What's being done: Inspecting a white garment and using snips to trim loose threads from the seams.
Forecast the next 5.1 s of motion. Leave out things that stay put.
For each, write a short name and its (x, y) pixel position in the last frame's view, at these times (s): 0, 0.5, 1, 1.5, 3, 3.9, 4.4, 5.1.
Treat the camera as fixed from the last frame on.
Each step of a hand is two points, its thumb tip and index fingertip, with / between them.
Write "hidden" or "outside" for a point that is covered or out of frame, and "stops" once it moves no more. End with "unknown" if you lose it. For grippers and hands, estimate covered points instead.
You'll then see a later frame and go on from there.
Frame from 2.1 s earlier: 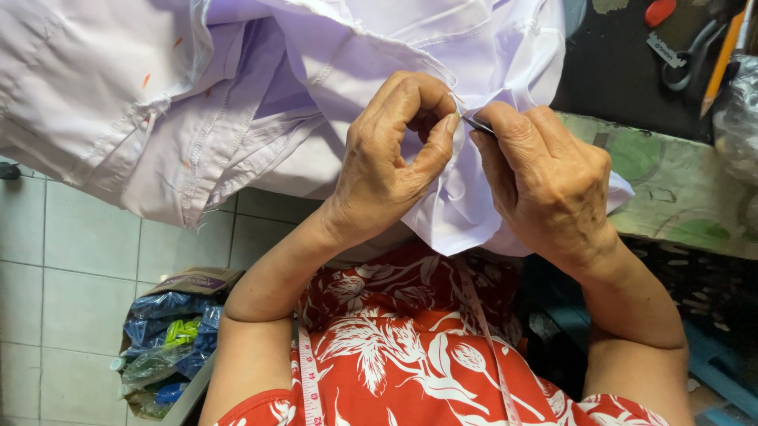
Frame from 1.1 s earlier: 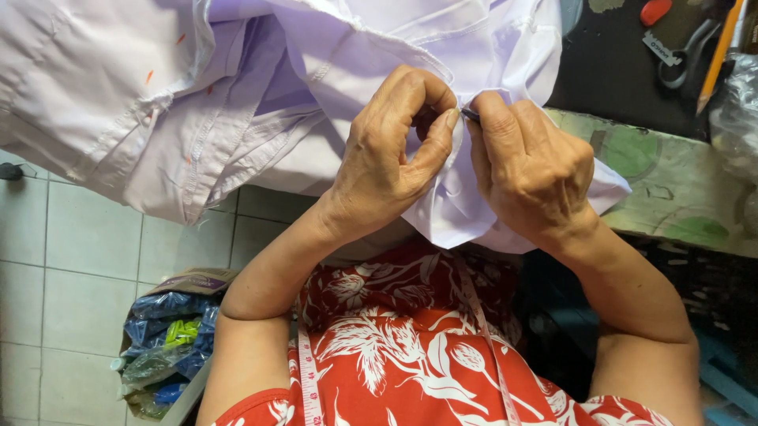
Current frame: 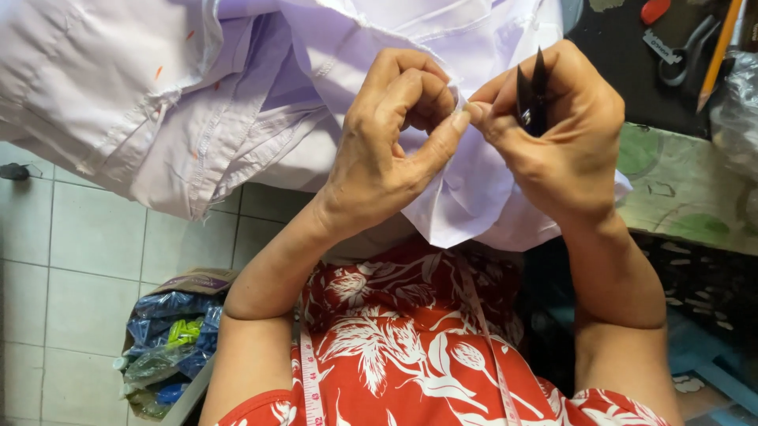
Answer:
black thread snips: (532, 99) (535, 76) (481, 103) (476, 105) (529, 75) (475, 100) (473, 101) (468, 98)
left hand: (453, 113)/(448, 116) (452, 97)/(447, 107) (446, 94)/(445, 98) (448, 93)/(444, 99) (450, 102)/(450, 102) (450, 90)/(446, 99) stops
right hand: (463, 107)/(508, 106) (477, 86)/(517, 83) (479, 107)/(484, 94) (475, 106)/(479, 89) (467, 87)/(503, 83) (476, 103)/(480, 90) (478, 106)/(481, 92) (467, 103)/(477, 86)

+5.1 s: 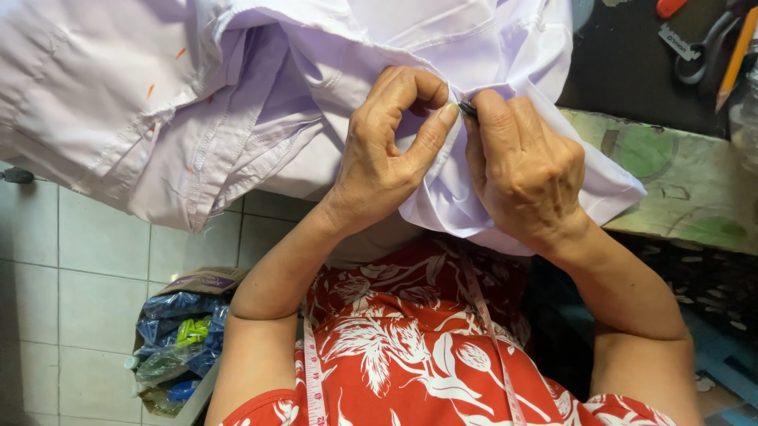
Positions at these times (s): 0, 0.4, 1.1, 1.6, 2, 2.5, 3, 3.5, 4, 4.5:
black thread snips: (469, 109) (469, 114) (528, 90) (549, 82) (477, 112) (477, 112) (471, 110) (472, 117) (532, 134) (524, 129)
right hand: (469, 115)/(478, 96) (469, 115)/(485, 112) (476, 92)/(510, 86) (494, 76)/(527, 57) (478, 116)/(485, 104) (480, 117)/(488, 107) (484, 112)/(481, 102) (478, 113)/(488, 111) (481, 121)/(499, 104) (484, 107)/(500, 109)

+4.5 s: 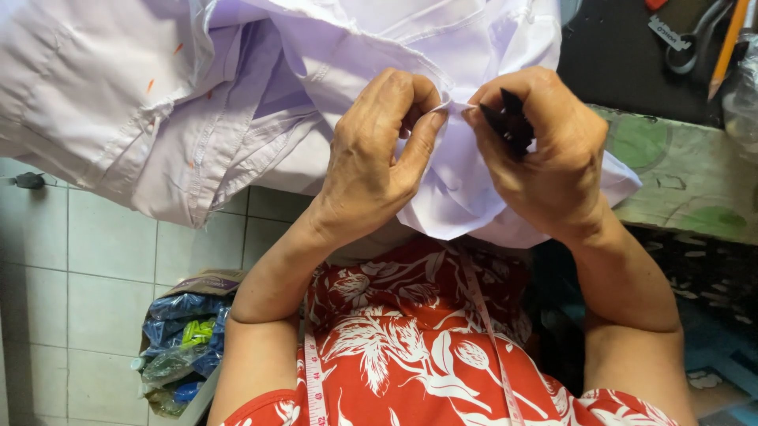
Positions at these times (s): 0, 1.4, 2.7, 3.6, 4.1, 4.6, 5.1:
black thread snips: (510, 122) (473, 113) (512, 108) (465, 103) (464, 104) (493, 119) (493, 118)
left hand: (438, 111)/(434, 116) (449, 101)/(438, 108) (447, 118)/(433, 119) (438, 95)/(433, 98) (438, 99)/(433, 101) (436, 105)/(427, 109) (366, 125)/(418, 119)
right hand: (471, 101)/(486, 103) (471, 115)/(477, 103) (463, 102)/(478, 87) (461, 113)/(466, 101) (464, 110)/(469, 98) (469, 115)/(484, 94) (485, 93)/(477, 95)

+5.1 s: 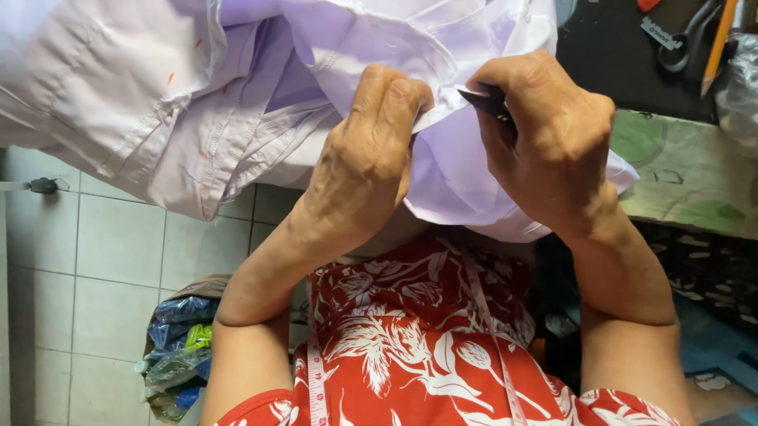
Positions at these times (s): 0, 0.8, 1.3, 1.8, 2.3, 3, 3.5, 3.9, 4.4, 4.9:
white garment: (334, 73) (328, 99) (293, 105) (270, 114) (283, 102) (305, 106) (300, 112) (305, 111) (316, 114) (317, 116)
black thread snips: (493, 105) (585, 136) (610, 117) (658, 128) (573, 135) (526, 124) (505, 154) (503, 143) (461, 164) (460, 162)
left hand: (373, 112)/(422, 105) (354, 168)/(349, 165) (371, 178)/(362, 174) (322, 114)/(351, 96) (383, 139)/(372, 144) (413, 147)/(402, 167) (425, 156)/(418, 159) (422, 155)/(416, 158) (429, 155)/(426, 157) (436, 160)/(431, 162)
right hand: (486, 82)/(477, 83) (521, 129)/(543, 124) (543, 98)/(569, 98) (575, 100)/(605, 102) (527, 120)/(543, 110) (472, 128)/(492, 125) (446, 150)/(462, 139) (445, 141)/(472, 129) (458, 170)/(463, 155) (457, 167)/(461, 152)

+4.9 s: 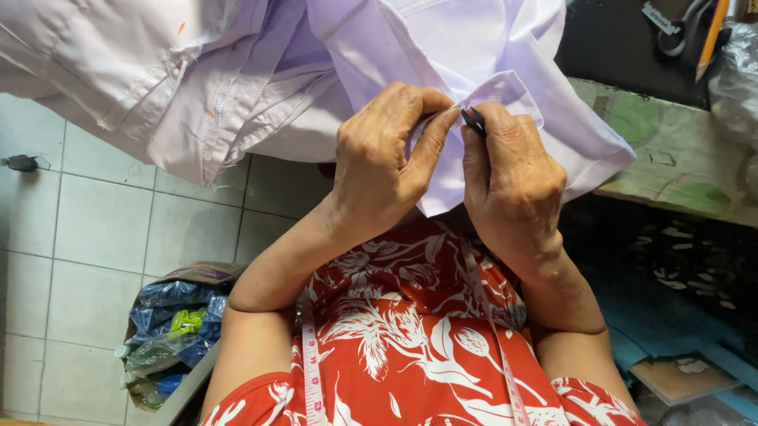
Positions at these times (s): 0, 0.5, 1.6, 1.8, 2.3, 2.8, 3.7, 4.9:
white garment: (339, 62) (341, 61) (348, 60) (349, 59) (347, 61) (348, 61) (358, 53) (352, 57)
black thread snips: (474, 121) (465, 119) (498, 123) (478, 116) (475, 113) (518, 131) (510, 111) (508, 125)
left hand: (454, 112)/(448, 115) (449, 114)/(444, 116) (451, 104)/(445, 108) (456, 104)/(449, 112) (456, 112)/(454, 106) (457, 116)/(454, 113) (462, 88)/(456, 90) (447, 113)/(445, 110)
right hand: (471, 125)/(475, 112) (466, 127)/(472, 108) (489, 123)/(497, 109) (475, 121)/(483, 107) (472, 118)/(481, 101) (475, 118)/(498, 104) (500, 109)/(507, 96) (482, 121)/(499, 99)

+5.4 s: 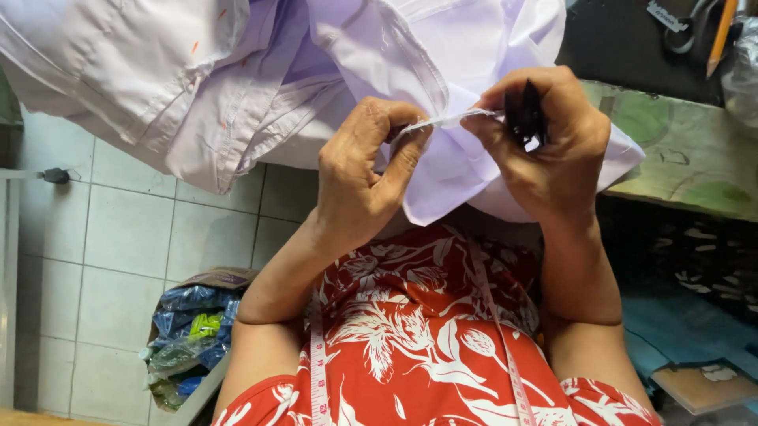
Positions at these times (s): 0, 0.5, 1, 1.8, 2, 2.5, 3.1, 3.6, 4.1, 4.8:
white garment: (343, 71) (339, 95) (341, 102) (318, 115) (318, 114) (317, 110) (310, 115) (306, 115) (312, 113) (318, 111)
black thread snips: (526, 116) (425, 214) (414, 220) (376, 168) (374, 168) (369, 164) (374, 160) (373, 174) (372, 173) (400, 174)
left hand: (422, 132)/(420, 128) (355, 171)/(388, 141) (361, 164)/(344, 143) (343, 171)/(333, 152) (344, 172)/(334, 152) (346, 174)/(332, 150) (342, 171)/(318, 147) (335, 176)/(311, 148) (342, 176)/(320, 151) (357, 183)/(328, 147)
right hand: (469, 111)/(499, 102) (442, 197)/(425, 192) (429, 211)/(410, 199) (378, 171)/(378, 161) (377, 169)/(378, 162) (371, 169)/(370, 159) (376, 168)/(372, 155) (374, 177)/(372, 166) (374, 180)/(371, 168) (373, 168)/(385, 163)

